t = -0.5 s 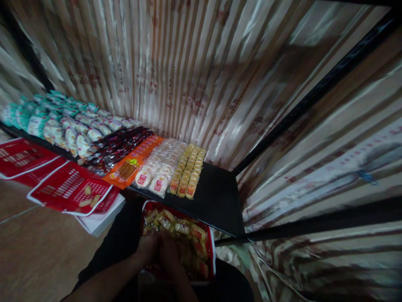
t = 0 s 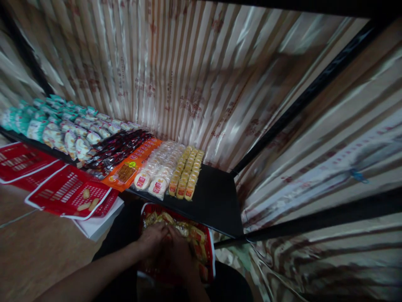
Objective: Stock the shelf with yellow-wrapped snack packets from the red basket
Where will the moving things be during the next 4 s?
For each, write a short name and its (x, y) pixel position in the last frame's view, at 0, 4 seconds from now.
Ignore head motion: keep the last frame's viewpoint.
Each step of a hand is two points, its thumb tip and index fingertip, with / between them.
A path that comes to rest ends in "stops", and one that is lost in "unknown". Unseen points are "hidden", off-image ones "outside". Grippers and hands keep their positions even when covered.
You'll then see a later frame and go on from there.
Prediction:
left hand: (163, 242)/(169, 234) (165, 251)/(169, 243)
right hand: (170, 239)/(165, 226) (176, 248)/(169, 237)

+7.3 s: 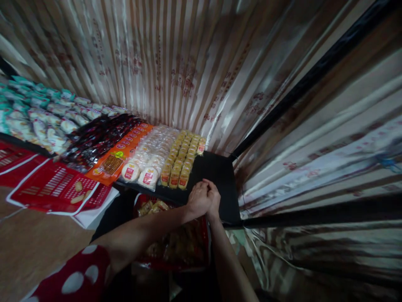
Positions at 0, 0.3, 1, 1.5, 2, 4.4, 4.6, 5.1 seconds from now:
yellow snack packet: hidden hidden (190, 231) (192, 218) (198, 202) (200, 152) stops
left hand: (207, 188)/(209, 187) (189, 226)/(195, 223) (185, 234)/(192, 228) (180, 221)/(184, 208) (188, 210)/(189, 199) (209, 173)/(211, 171) (200, 210)/(208, 209) (186, 243)/(192, 244)
right hand: (205, 192)/(202, 184) (195, 221)/(190, 217) (194, 240)/(191, 225) (201, 227)/(200, 219) (207, 216)/(209, 210) unknown

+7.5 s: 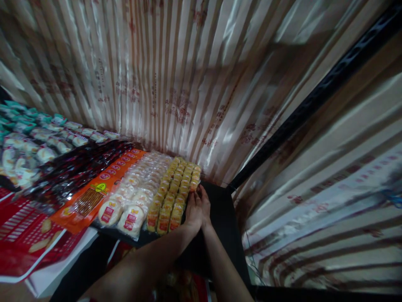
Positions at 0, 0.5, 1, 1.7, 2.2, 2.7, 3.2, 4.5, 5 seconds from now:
yellow snack packet: hidden hidden hidden hidden hidden (164, 300) (177, 293) (192, 192) (192, 190)

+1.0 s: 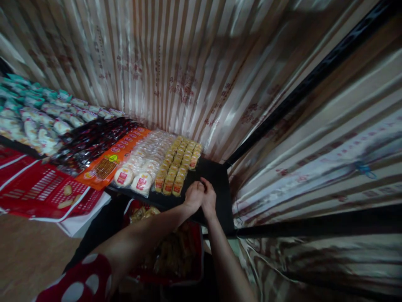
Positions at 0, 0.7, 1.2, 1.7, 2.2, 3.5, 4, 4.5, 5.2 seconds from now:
yellow snack packet: hidden hidden hidden (170, 236) (180, 229) (194, 165) (193, 164) (191, 166) (191, 166)
left hand: (199, 186)/(203, 185) (169, 238)/(173, 237) unknown
right hand: (201, 186)/(200, 179) (178, 231)/(172, 225) (176, 228)/(170, 222) (172, 234)/(168, 232) (182, 235)/(182, 227) (196, 170)/(196, 171) (196, 171)/(195, 169) (199, 182)/(199, 177) (165, 234)/(160, 227)

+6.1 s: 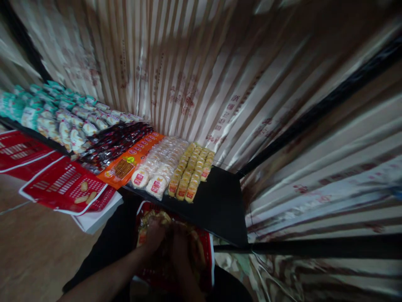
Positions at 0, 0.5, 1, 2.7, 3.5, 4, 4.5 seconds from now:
yellow snack packet: hidden (188, 235) (202, 227) (204, 176) stops
left hand: (159, 228)/(164, 220) (176, 231)/(181, 218) (193, 223)/(199, 223) (217, 184)/(219, 179) (186, 241)/(190, 232) unknown
right hand: (173, 234)/(169, 224) (191, 245)/(189, 234) (205, 234)/(203, 224) (205, 187)/(205, 182) (187, 233)/(183, 226) unknown

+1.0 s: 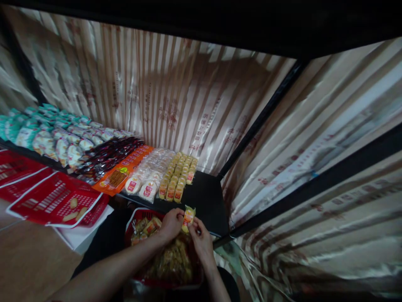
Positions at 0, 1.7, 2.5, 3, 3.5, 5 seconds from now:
yellow snack packet: (188, 219) (190, 179) stops
left hand: (180, 216)/(186, 217) (200, 184)/(202, 180) (175, 231)/(179, 225) unknown
right hand: (190, 223)/(189, 217) (191, 189)/(191, 185) (177, 227)/(173, 222) unknown

